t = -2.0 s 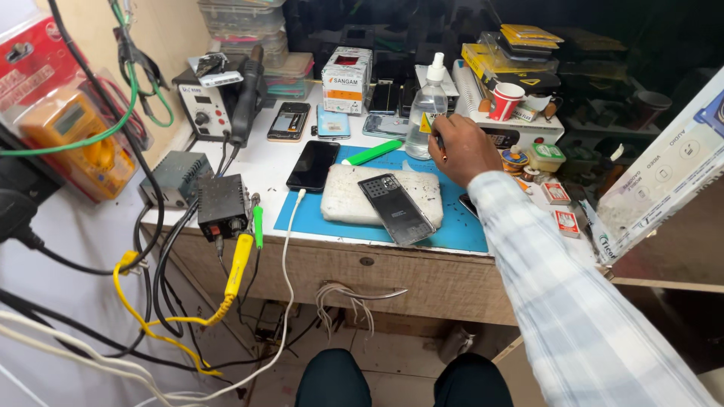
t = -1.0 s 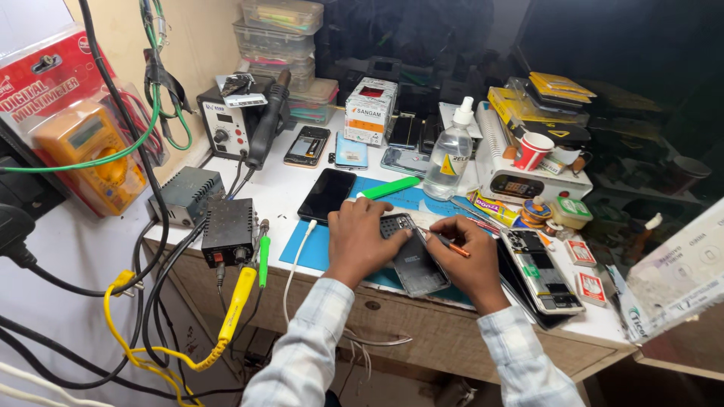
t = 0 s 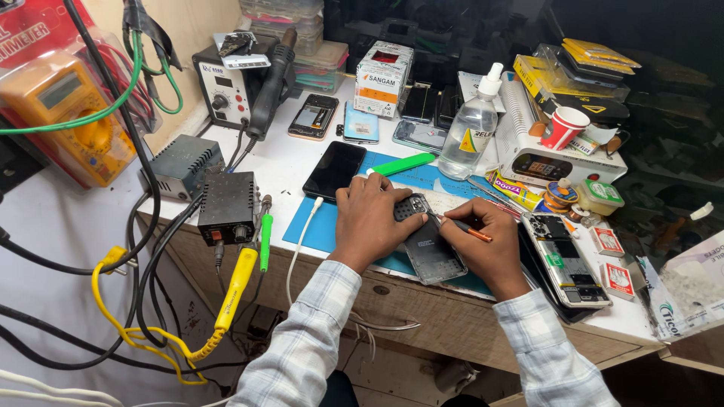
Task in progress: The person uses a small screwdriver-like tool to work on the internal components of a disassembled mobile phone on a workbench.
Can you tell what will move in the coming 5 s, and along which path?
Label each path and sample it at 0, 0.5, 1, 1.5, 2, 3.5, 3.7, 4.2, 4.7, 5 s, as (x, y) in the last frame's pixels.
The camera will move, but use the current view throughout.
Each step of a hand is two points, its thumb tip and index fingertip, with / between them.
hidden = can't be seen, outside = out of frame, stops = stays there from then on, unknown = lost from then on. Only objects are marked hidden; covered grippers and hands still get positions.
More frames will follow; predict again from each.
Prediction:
small screwdriver-like tool with orange handle: (465, 228) (458, 226) (462, 227) (462, 226) (464, 223) (468, 224) (462, 223) (466, 219) (486, 216) (485, 217)
left hand: (426, 220)/(408, 195) (424, 222)/(407, 197) (424, 221)/(407, 196) (425, 219)/(407, 194) (426, 220)/(409, 194) (428, 219)/(408, 194) (426, 220)/(407, 193) (428, 207)/(434, 202) (425, 203)/(427, 203) (426, 194)/(428, 197)
right hand: (444, 222)/(450, 219) (438, 219)/(443, 215) (441, 219)/(447, 218) (442, 216)/(447, 217) (444, 215)/(448, 218) (442, 216)/(446, 212) (440, 216)/(443, 213) (444, 211)/(447, 209) (463, 200)/(465, 202) (463, 201)/(466, 202)

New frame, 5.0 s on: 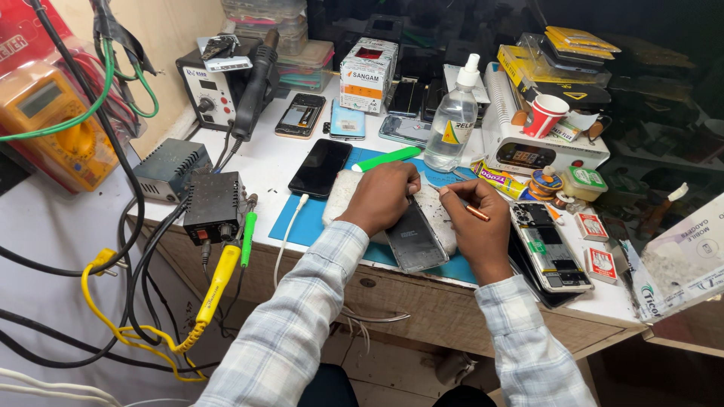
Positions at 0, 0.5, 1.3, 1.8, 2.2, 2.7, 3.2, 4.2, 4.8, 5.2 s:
small screwdriver-like tool with orange handle: (465, 206) (449, 213) (444, 213) (440, 212) (442, 213) (443, 209) (444, 215) (443, 204) stops
left hand: (408, 186)/(410, 189) (378, 138)/(382, 169) (406, 185)/(403, 182) stops
right hand: (443, 191)/(446, 192) (432, 204)/(435, 205) (426, 206)/(432, 205) (423, 206)/(431, 205) (422, 204)/(429, 206) (422, 204)/(429, 204) (423, 207)/(430, 206) (422, 200)/(428, 203) stops

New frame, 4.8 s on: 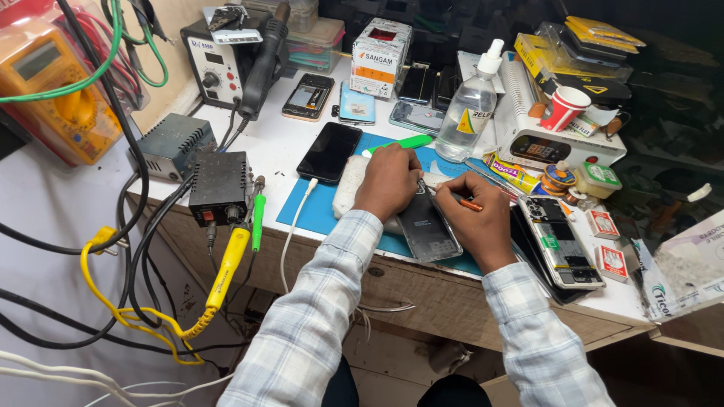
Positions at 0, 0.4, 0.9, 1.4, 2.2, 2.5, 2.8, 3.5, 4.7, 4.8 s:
small screwdriver-like tool with orange handle: (458, 199) (462, 199) (460, 198) (449, 179) (451, 184) (452, 186) (452, 187) (475, 185) (460, 201) (458, 201)
right hand: (440, 191)/(445, 193) (443, 188)/(447, 194) (441, 187)/(446, 191) (428, 184)/(435, 178) (434, 182)/(438, 177) (429, 179)/(439, 177) (441, 171)/(442, 178) (463, 165)/(452, 168) (442, 192)/(447, 192) (441, 192)/(447, 193)

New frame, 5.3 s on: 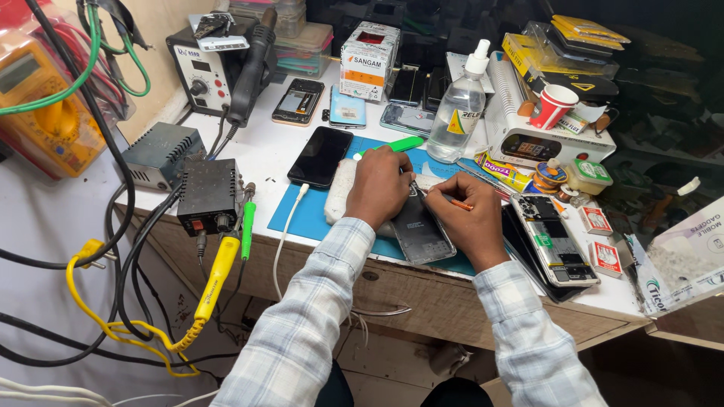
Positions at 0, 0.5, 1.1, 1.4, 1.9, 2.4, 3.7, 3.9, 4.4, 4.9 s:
black phone back cover: (417, 224) (417, 224) (416, 222) (414, 223) (415, 223) (416, 222) (415, 222) (417, 221) (403, 211) (402, 213)
small screwdriver-like tool with orange handle: (449, 199) (447, 204) (447, 202) (446, 202) (448, 202) (448, 202) (465, 198) (465, 194) (470, 203) (460, 212)
left hand: (412, 177)/(408, 173) (410, 174)/(407, 172) (410, 174)/(406, 174) (409, 175)/(405, 173) (411, 175)/(406, 173) (410, 174)/(406, 172) (409, 175)/(406, 173) (414, 172)/(406, 171) (418, 235)/(411, 177) (423, 242)/(410, 179)
right hand: (432, 194)/(435, 197) (430, 199)/(434, 195) (429, 199)/(431, 193) (429, 198)/(432, 194) (429, 198)/(432, 193) (430, 198)/(433, 195) (444, 189)/(444, 194) (447, 185)/(446, 187) (449, 199)/(447, 193) (436, 208)/(438, 208)

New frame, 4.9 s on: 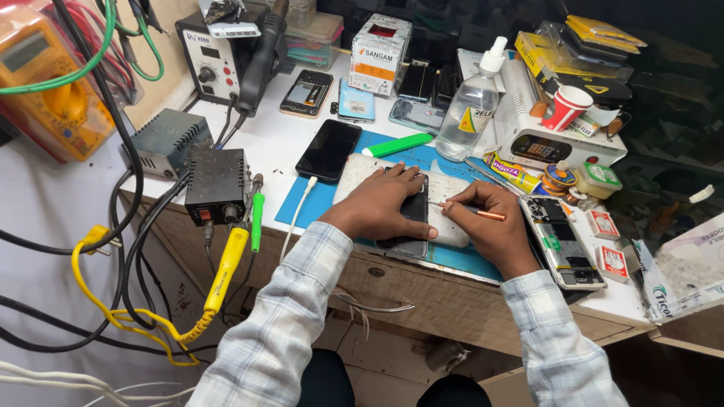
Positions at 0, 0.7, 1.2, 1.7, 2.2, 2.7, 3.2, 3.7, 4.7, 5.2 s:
black phone back cover: (413, 210) (412, 210) (411, 210) (413, 210) (414, 209) (414, 209) (413, 208) (414, 208) (413, 206) (390, 211)
small screwdriver-like tool with orange handle: (473, 210) (470, 205) (471, 196) (462, 194) (453, 199) (458, 202) (460, 199) (459, 199) (458, 189) (473, 206)
left hand: (434, 240)/(421, 176) (435, 239)/(421, 177) (435, 239)/(420, 178) (435, 240)/(421, 178) (434, 240)/(421, 180) (434, 240)/(421, 177) (434, 240)/(420, 178) (435, 240)/(420, 178) (426, 236)/(411, 166) (418, 209)/(392, 169)
right hand: (449, 206)/(450, 206) (449, 200)/(452, 201) (448, 189)/(449, 191) (443, 189)/(447, 191) (435, 192)/(442, 191) (436, 191)/(442, 191) (437, 190)/(443, 191) (438, 189)/(443, 190) (438, 184)/(444, 184) (452, 195)/(451, 192)

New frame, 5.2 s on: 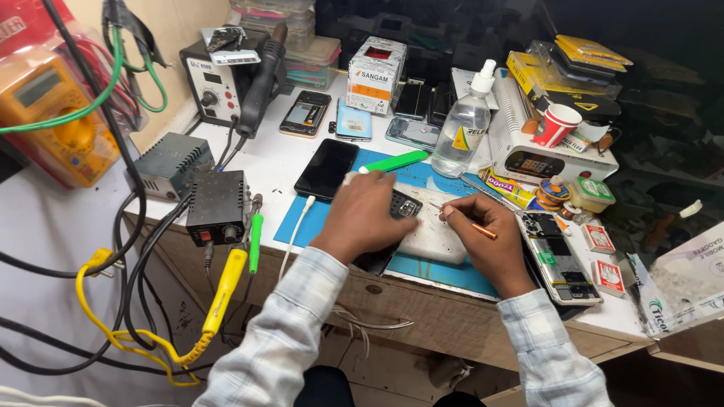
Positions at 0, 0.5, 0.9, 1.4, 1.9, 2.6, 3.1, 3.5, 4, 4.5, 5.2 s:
black phone back cover: (388, 230) (425, 223) (450, 256) (450, 284) (462, 235) (449, 277) (417, 242) (424, 250) stops
small screwdriver-like tool with orange handle: (469, 224) (499, 219) (525, 241) (554, 239) (510, 245) (544, 255) (481, 235) (461, 231) (449, 228) stops
left hand: (415, 227)/(389, 187) (439, 191)/(426, 159) (463, 208)/(454, 170) (465, 222)/(454, 175) (460, 233)/(456, 186) (445, 219)/(423, 173) (418, 200)/(408, 182) (424, 203)/(404, 195) (422, 206)/(411, 201) stops
right hand: (449, 213)/(448, 209) (478, 196)/(464, 193) (503, 196)/(479, 219) (516, 210)/(495, 217) (477, 226)/(483, 223) (524, 211)/(524, 229) (459, 217)/(456, 216) (441, 221)/(449, 219) (432, 215)/(442, 216) stops

